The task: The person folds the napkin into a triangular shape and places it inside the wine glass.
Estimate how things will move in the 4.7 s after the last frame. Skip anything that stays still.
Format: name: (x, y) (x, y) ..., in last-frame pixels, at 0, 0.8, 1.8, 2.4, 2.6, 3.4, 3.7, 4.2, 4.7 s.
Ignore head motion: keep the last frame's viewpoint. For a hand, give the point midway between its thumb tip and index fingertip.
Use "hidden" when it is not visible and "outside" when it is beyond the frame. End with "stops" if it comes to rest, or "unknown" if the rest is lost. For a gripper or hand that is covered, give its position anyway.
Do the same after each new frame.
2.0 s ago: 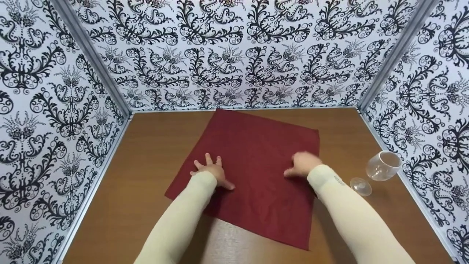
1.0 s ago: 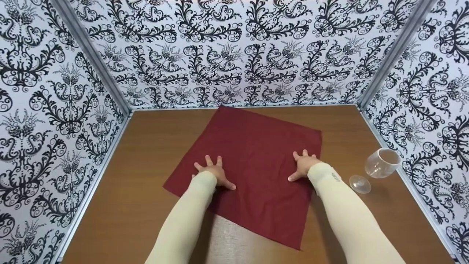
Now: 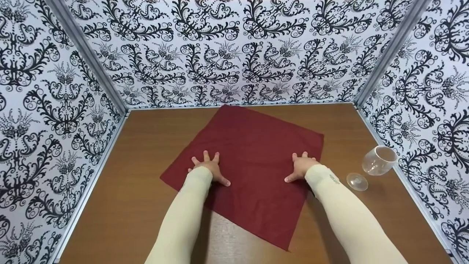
left hand: (225, 169) (226, 173) (225, 172) (225, 171) (225, 171) (222, 169) (209, 166) stops
right hand: (291, 168) (295, 164) (296, 167) (296, 168) (296, 168) (298, 171) (301, 161) (303, 164) (304, 166)

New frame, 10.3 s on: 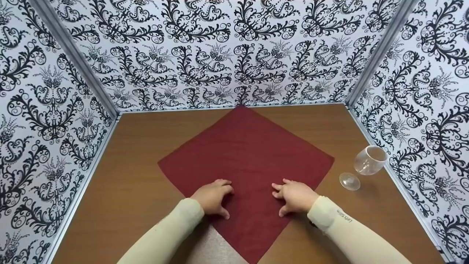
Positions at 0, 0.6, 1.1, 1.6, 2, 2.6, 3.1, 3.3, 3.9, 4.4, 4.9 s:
dark red cloth napkin: (246, 172) (246, 171) (246, 169) (246, 165) (246, 165) (246, 165) (246, 165) (246, 164) (246, 162) stops
left hand: (233, 208) (228, 209) (227, 200) (223, 190) (222, 191) (224, 198) (222, 198) (222, 197) (223, 190) (225, 196) (223, 186)
right hand: (279, 207) (277, 204) (279, 198) (280, 185) (281, 186) (277, 196) (276, 196) (277, 196) (276, 186) (275, 188) (276, 181)

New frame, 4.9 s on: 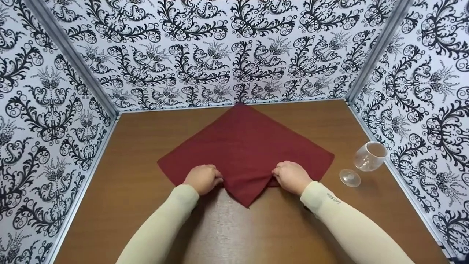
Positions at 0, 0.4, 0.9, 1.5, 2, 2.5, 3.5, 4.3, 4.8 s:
left hand: (223, 184) (226, 181) (233, 193) (233, 185) (234, 187) (235, 183) (243, 179) (243, 169) (246, 167)
right hand: (276, 179) (268, 183) (267, 187) (253, 197) (257, 189) (249, 183) (252, 181) (254, 171) (253, 168)

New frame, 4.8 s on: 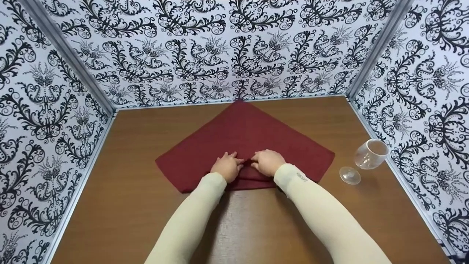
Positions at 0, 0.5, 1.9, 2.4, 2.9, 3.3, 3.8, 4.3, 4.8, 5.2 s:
dark red cloth napkin: (244, 153) (245, 154) (245, 155) (245, 157) (244, 157) (245, 160) (246, 160) stops
left hand: (245, 165) (246, 167) (240, 160) (244, 159) (239, 157) (240, 159) (244, 156) (245, 162) (245, 160) (244, 164)
right hand: (252, 166) (253, 169) (254, 167) (256, 160) (255, 163) (258, 165) (255, 156) (254, 162) (254, 164) (258, 166)

